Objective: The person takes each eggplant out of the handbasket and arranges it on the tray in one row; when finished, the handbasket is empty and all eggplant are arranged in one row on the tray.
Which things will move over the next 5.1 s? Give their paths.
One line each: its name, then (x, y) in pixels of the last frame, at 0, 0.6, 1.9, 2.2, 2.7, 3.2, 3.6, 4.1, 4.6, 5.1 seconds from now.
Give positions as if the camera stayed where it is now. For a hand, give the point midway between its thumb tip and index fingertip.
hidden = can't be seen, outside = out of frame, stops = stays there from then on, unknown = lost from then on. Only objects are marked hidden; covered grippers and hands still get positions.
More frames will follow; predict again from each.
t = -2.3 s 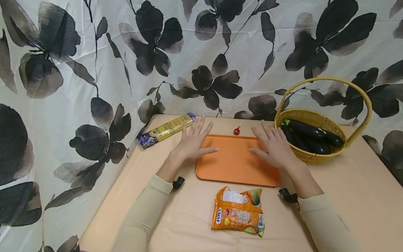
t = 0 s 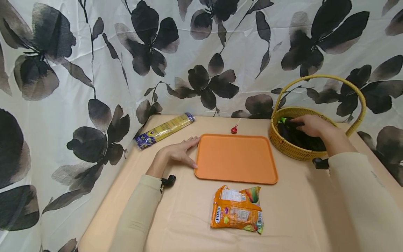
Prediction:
dark purple eggplant: (296, 126) (295, 129) (271, 128) (256, 131) (237, 139) (225, 139) (217, 141) (213, 146) (210, 150) (207, 153)
right hand: (295, 124) (295, 128) (271, 122) (255, 126) (234, 134) (220, 134) (212, 137) (207, 142) (204, 146) (202, 150)

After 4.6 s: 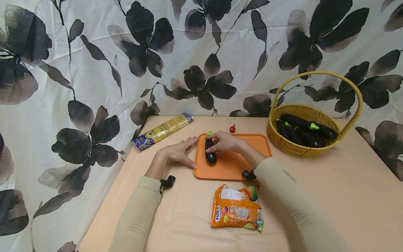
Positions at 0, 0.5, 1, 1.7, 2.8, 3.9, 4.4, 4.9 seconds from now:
right hand: (204, 145) (202, 149) (200, 149) (200, 148) (234, 131) (279, 114) (284, 114) (289, 116)

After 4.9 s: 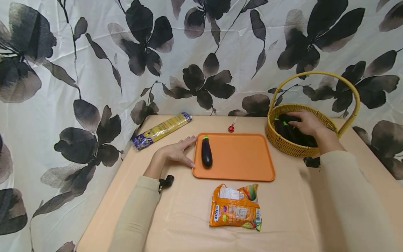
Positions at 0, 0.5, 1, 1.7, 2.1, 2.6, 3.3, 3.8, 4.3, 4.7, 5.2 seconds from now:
dark purple eggplant: (293, 119) (288, 125) (286, 132) (288, 131) (290, 131) (291, 128) (283, 124) (267, 127) (243, 136) (233, 141) (223, 146)
right hand: (289, 118) (293, 124) (293, 131) (292, 130) (292, 128) (296, 123) (297, 117) (283, 120) (258, 130) (245, 136) (233, 142)

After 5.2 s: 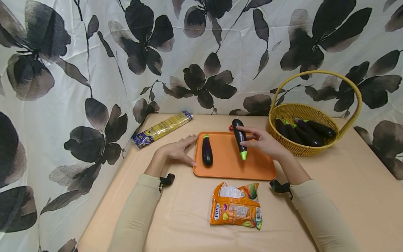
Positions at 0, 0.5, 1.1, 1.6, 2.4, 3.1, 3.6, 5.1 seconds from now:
dark purple eggplant: (240, 138) (231, 139) (225, 142) (220, 147) (216, 150) (212, 151) stops
right hand: (238, 135) (229, 137) (220, 141) (215, 147) (212, 149) (210, 149) (208, 148) (239, 121)

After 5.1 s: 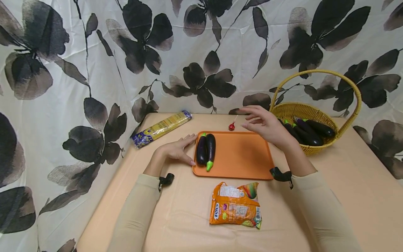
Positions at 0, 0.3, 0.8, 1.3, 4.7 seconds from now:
right hand: (241, 117) (258, 112) (285, 109) (295, 111) unknown

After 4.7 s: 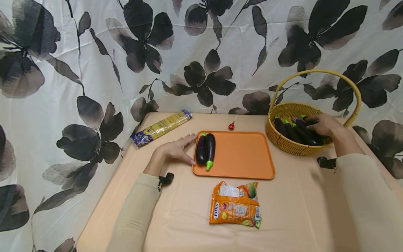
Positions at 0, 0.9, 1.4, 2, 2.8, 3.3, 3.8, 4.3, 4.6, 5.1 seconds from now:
dark purple eggplant: hidden (300, 114) (285, 114) (262, 122) (244, 133) (235, 138) (230, 143) (226, 146) (225, 148) (222, 148)

